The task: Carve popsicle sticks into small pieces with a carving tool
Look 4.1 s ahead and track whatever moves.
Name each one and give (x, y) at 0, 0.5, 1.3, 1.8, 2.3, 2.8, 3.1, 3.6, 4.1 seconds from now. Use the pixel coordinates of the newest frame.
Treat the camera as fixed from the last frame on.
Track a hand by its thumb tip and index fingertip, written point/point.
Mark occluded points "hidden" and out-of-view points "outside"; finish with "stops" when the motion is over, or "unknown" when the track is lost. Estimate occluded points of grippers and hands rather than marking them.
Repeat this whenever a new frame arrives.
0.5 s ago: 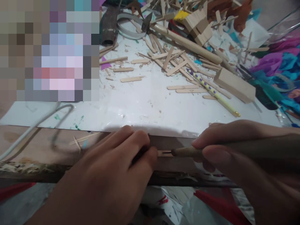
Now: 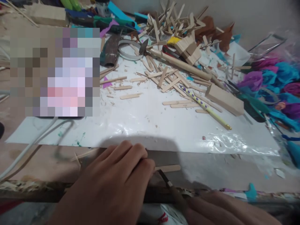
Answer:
wooden-handled carving tool: hidden (216, 183) (221, 167) (266, 183) (257, 187) (247, 191) (241, 194) (225, 190) (168, 146)
wooden popsicle stick: (162, 169) (160, 168) (161, 171) (161, 171) (164, 183) (163, 183) (161, 182) (160, 182) (164, 185)
left hand: (137, 171)/(147, 179) (140, 175)/(150, 185) (135, 173)/(152, 180) (138, 172)/(150, 179) (134, 178)/(150, 190) (133, 177)/(155, 187) (133, 178)/(151, 192) (138, 177)/(149, 193) (137, 179)/(153, 192)

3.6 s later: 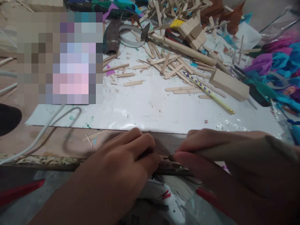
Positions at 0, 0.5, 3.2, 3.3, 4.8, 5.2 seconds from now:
wooden-handled carving tool: (223, 153) (171, 123) (262, 123) (256, 128) hidden hidden
wooden popsicle stick: (164, 159) (167, 161) (170, 114) (169, 117) (173, 116) (175, 116)
left hand: (144, 154)/(154, 168) (143, 157)/(157, 167) (155, 120)/(157, 125) (158, 118)/(159, 123) (159, 125)/(156, 128) (160, 128)/(158, 132)
right hand: (173, 155)/(186, 180) (149, 117)/(173, 140) (251, 112)/(215, 122) (243, 110)/(208, 116) unknown

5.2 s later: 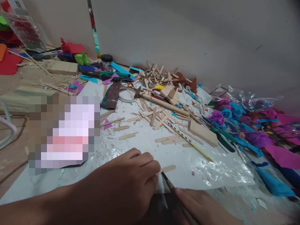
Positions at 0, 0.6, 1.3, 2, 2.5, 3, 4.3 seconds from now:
wooden-handled carving tool: hidden (188, 159) (190, 159) (177, 153) (165, 145) (151, 145) hidden

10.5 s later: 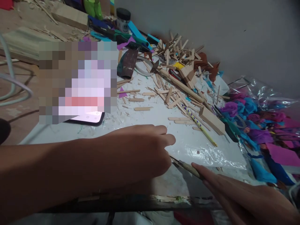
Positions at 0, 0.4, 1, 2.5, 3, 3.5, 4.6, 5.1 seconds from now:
wooden-handled carving tool: hidden hidden (197, 173) (219, 173) (223, 178) (230, 185) hidden (249, 180)
wooden popsicle stick: (172, 157) (172, 158) (172, 159) (175, 174) (177, 176) (174, 176) (172, 175) (173, 165)
left hand: (152, 159)/(143, 168) (153, 159)/(146, 166) (145, 159)/(143, 167) (159, 164)/(156, 173) (155, 169)/(162, 180) (147, 169)/(154, 182) (160, 174)/(155, 177) (162, 165)/(156, 165)

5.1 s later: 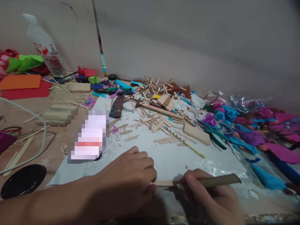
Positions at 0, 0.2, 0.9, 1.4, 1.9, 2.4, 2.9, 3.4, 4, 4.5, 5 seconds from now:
wooden-handled carving tool: (209, 182) (203, 167) (176, 145) (174, 147) (178, 142) (178, 145) (177, 147) (177, 147) (180, 143) (194, 138) (187, 144)
wooden popsicle stick: (161, 184) (158, 169) (157, 163) (157, 161) (159, 164) (157, 163) (157, 163) (157, 163) (158, 163) (161, 170) (161, 169)
left hand: (152, 185)/(147, 186) (151, 168)/(147, 173) (154, 160)/(151, 166) (152, 160)/(150, 166) (151, 159)/(151, 167) (152, 158)/(149, 167) (154, 158)/(149, 166) (153, 157)/(149, 166) (151, 160)/(150, 166) (151, 159)/(150, 168) (147, 160)/(152, 169)
right hand: (183, 171)/(182, 188) (177, 163)/(179, 177) (160, 148)/(165, 158) (159, 153)/(163, 163) (164, 144)/(167, 155) (162, 150)/(166, 160) (160, 151)/(165, 161) (161, 151)/(165, 162) (162, 145)/(162, 150) (178, 135)/(178, 146) (167, 148)/(172, 156)

